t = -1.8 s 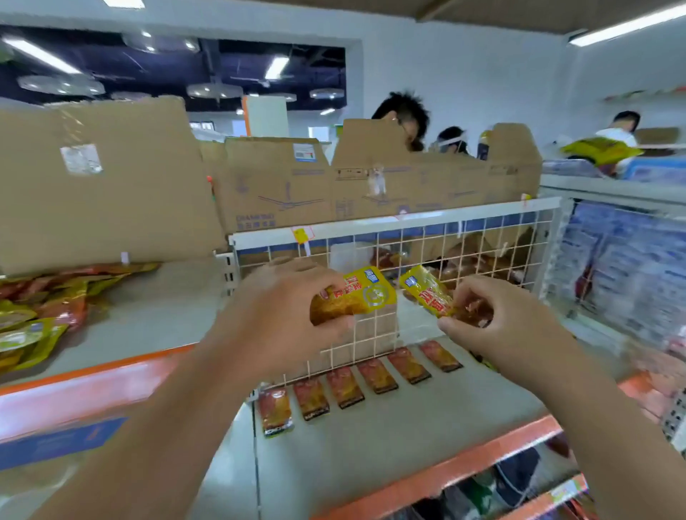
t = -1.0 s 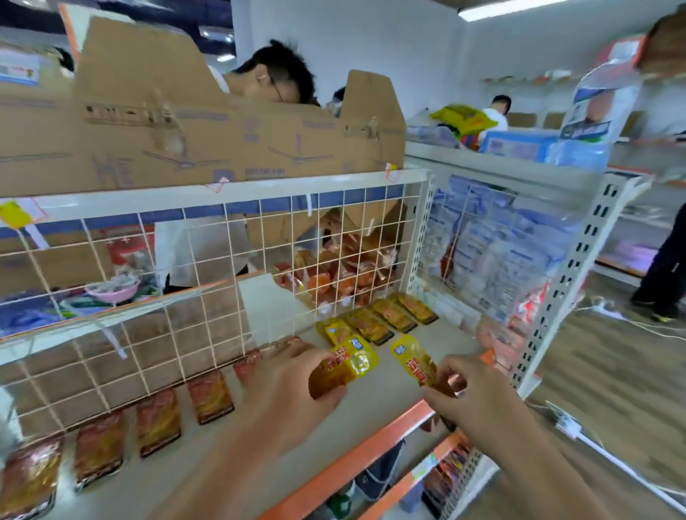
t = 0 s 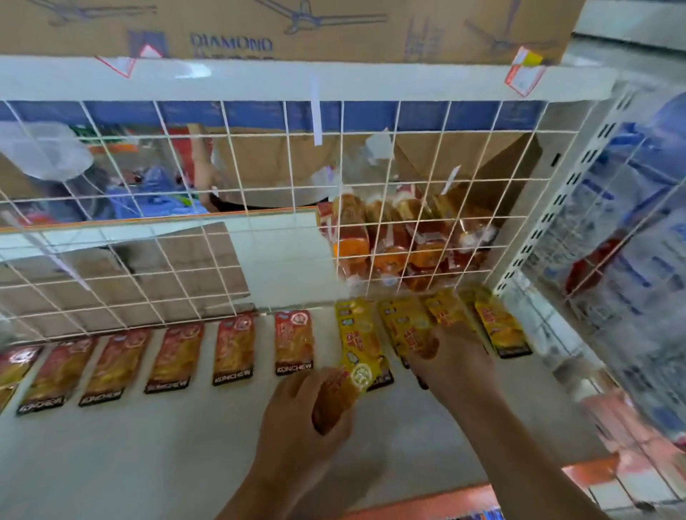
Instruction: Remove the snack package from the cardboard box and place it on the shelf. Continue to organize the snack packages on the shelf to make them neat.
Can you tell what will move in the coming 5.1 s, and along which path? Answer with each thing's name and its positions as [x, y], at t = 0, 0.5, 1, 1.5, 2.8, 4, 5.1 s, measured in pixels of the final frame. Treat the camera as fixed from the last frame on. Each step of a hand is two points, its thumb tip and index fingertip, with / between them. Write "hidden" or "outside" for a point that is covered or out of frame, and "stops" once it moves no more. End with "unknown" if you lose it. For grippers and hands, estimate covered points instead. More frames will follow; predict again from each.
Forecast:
yellow snack packet: [340, 393] [347, 391] [347, 392] [347, 392] [461, 327] [457, 323] [468, 359]
left hand: [350, 415]/[340, 373] [356, 415]/[344, 375] [357, 417]/[345, 375] [356, 415]/[342, 374] [352, 429]/[360, 397] [353, 426]/[359, 395] [262, 413]/[249, 361]
right hand: [407, 350]/[431, 357] [397, 341]/[421, 326] [395, 343]/[420, 331] [409, 335]/[426, 336] [452, 348]/[479, 339] [444, 344]/[472, 329] [342, 361]/[344, 329]

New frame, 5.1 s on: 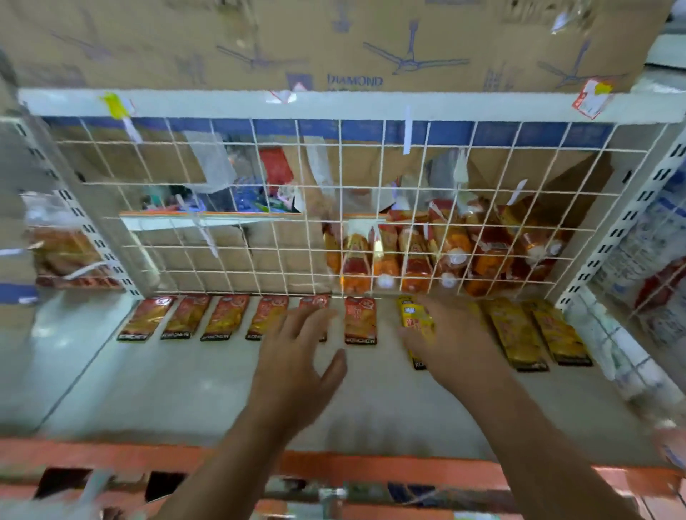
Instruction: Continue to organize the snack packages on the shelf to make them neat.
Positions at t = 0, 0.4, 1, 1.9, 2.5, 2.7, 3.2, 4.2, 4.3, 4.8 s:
yellow snack packet: hidden hidden hidden outside outside outside outside [153, 348] [181, 345] [178, 308]
red snack packet: hidden hidden hidden hidden outside outside outside [237, 406] [267, 390] [235, 305]
left hand: [340, 350]/[332, 312] outside outside outside outside outside outside [140, 394]/[161, 328] [170, 385]/[189, 327] [172, 328]/[187, 291]
right hand: [404, 323]/[408, 302] [10, 336]/[47, 274] outside outside outside outside outside [225, 449]/[231, 455] [260, 428]/[263, 432] [229, 325]/[230, 313]

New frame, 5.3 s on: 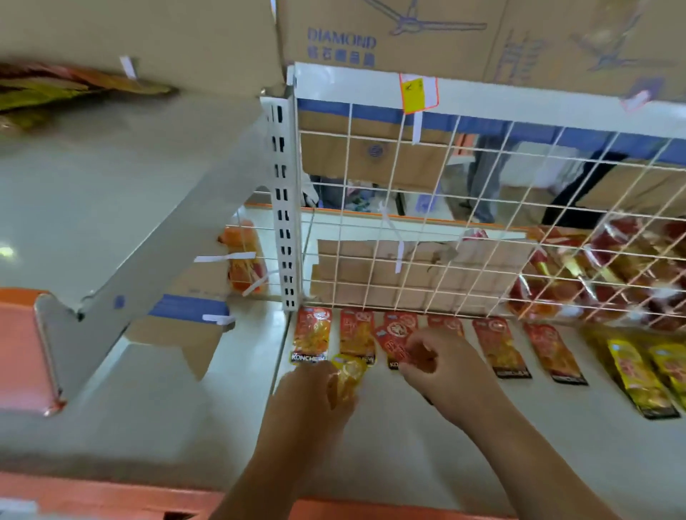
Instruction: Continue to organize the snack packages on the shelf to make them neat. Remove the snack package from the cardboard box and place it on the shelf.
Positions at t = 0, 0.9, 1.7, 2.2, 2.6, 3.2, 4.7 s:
yellow snack packet: [343, 381] [396, 409] [403, 414] [402, 412] [401, 409] [432, 398] [647, 381]
red snack packet: [403, 346] [327, 411] [322, 398] [320, 332] [318, 331] [321, 333] [323, 343]
left hand: [360, 391]/[341, 385] [294, 389]/[295, 384] [339, 403]/[319, 383] [334, 331]/[318, 325] [330, 333]/[311, 321] [335, 333]/[317, 322] [636, 415]/[619, 390]
right hand: [402, 366]/[408, 361] [392, 421]/[386, 395] [406, 431]/[397, 401] [402, 432]/[397, 397] [400, 431]/[396, 398] [430, 423]/[428, 391] [636, 395]/[651, 383]

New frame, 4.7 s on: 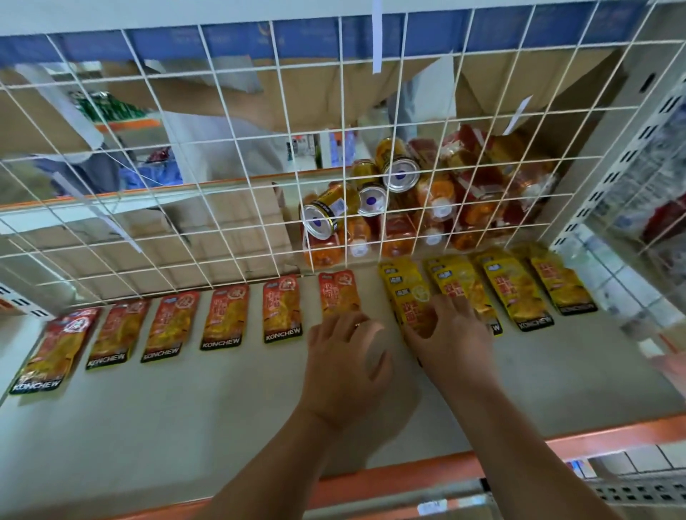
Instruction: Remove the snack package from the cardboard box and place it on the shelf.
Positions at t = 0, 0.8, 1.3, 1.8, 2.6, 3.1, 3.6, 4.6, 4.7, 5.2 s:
yellow snack packet: [414, 311] [424, 327] stops
left hand: [384, 353]/[377, 328] [379, 352]/[370, 329] [262, 322]/[251, 281] unknown
right hand: [404, 328]/[427, 311] [423, 313]/[444, 311] [343, 281]/[355, 264] unknown

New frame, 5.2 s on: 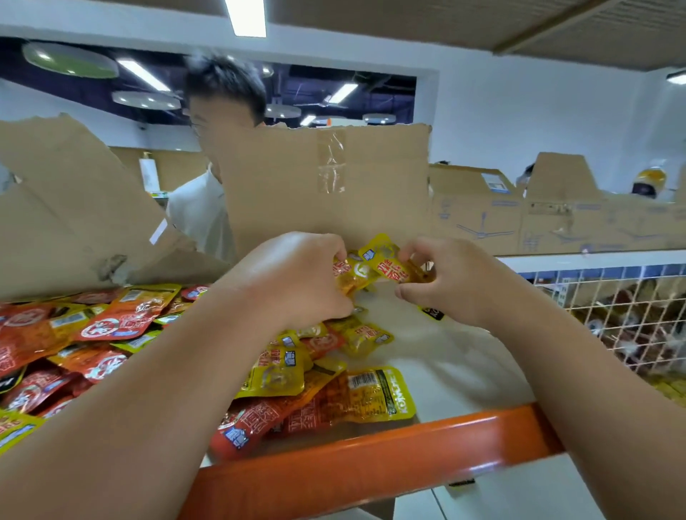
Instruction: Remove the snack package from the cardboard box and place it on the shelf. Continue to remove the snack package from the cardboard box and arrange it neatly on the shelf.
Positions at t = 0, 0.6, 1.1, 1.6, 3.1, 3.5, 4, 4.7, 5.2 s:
yellow snack packet: [399, 272] [660, 283] outside outside [677, 410] [676, 410] [680, 413] outside outside
yellow snack packet: [349, 274] [596, 263] outside outside [677, 418] [677, 417] [679, 418] outside outside
left hand: [351, 299]/[349, 258] [604, 302]/[586, 255] outside outside outside/[669, 416] outside/[671, 415] outside/[671, 413] outside/[684, 426] outside/[685, 421]
right hand: [396, 289]/[402, 268] [680, 314]/outside outside outside outside outside outside outside outside

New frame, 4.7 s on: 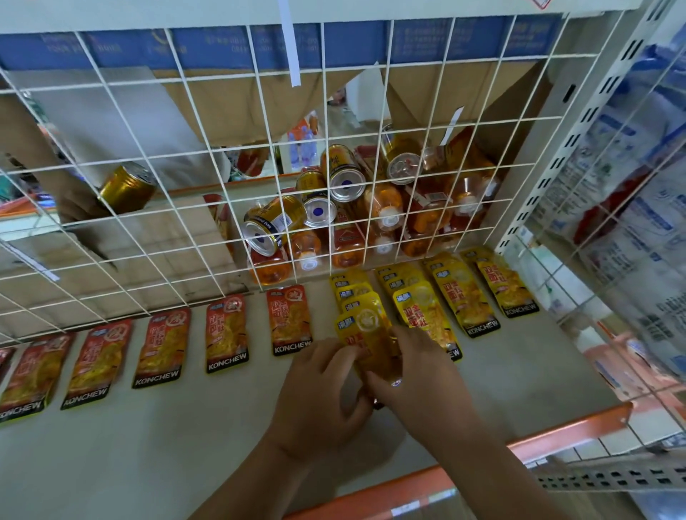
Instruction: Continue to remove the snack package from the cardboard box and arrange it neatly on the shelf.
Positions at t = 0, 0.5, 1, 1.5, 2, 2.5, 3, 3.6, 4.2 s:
yellow snack packet: [371, 345] [435, 319] [467, 293] [466, 293] [466, 293] [469, 295] [475, 298] hidden hidden
left hand: [365, 385]/[358, 352] [361, 382]/[362, 346] [360, 379]/[360, 346] [360, 380]/[359, 347] [361, 380]/[360, 347] [360, 381]/[359, 349] [360, 375]/[353, 333] [202, 326]/[164, 245] unknown
right hand: [363, 370]/[382, 337] [419, 340]/[454, 306] [456, 317]/[488, 304] [458, 316]/[484, 306] [463, 318]/[486, 308] [466, 319]/[491, 300] [470, 306]/[480, 294] [368, 255]/[383, 192] unknown

